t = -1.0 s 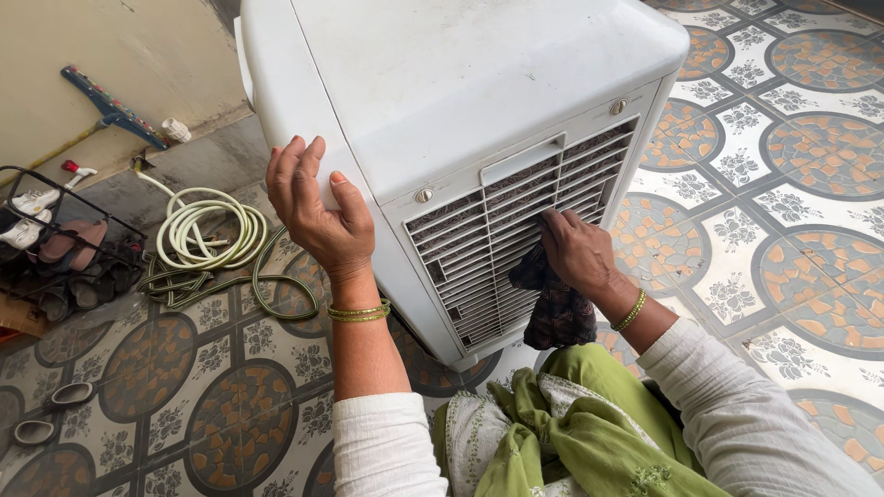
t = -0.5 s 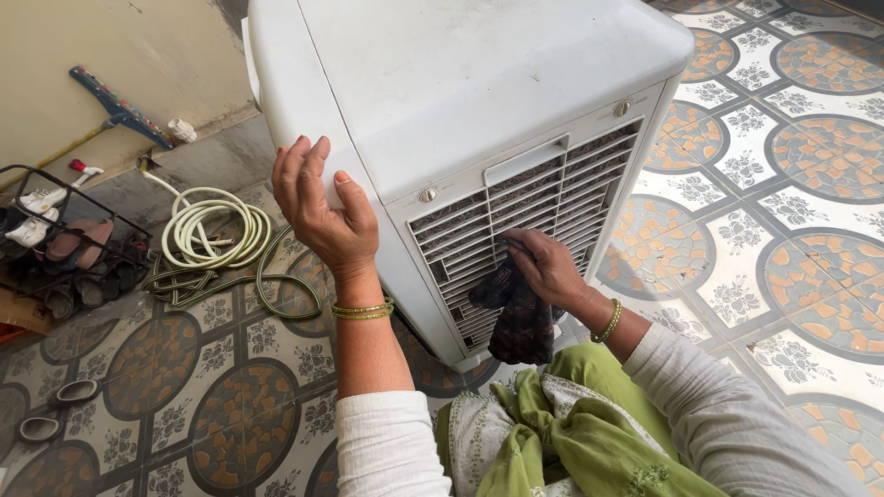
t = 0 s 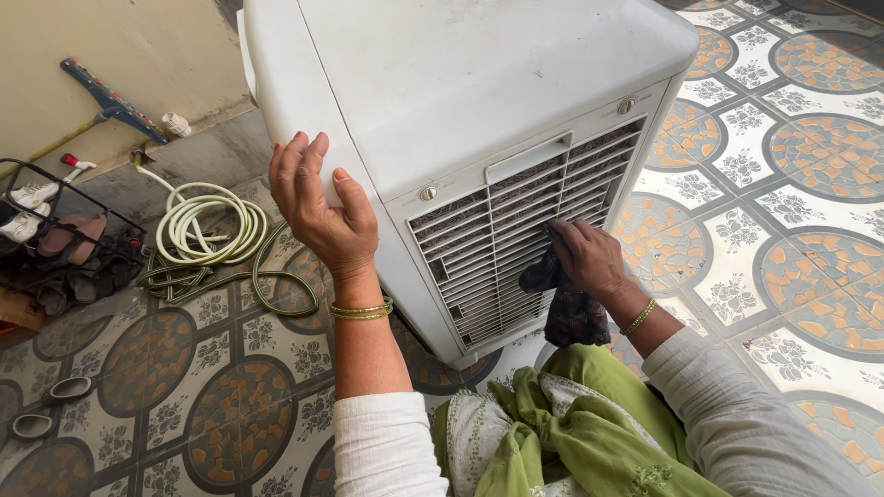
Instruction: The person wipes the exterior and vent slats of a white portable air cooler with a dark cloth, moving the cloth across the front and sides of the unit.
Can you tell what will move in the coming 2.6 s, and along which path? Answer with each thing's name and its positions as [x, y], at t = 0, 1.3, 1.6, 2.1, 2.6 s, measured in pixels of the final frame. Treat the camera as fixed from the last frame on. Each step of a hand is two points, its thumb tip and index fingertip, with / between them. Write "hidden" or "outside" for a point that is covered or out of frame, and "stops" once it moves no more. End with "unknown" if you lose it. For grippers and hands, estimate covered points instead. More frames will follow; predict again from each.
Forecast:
dark cloth: [568, 295] [565, 289] [557, 297] [540, 310] [568, 295]
right hand: [553, 242]/[552, 222] [561, 247]/[563, 229] [535, 251]/[538, 237] [529, 262]/[523, 244] [561, 260]/[554, 239]

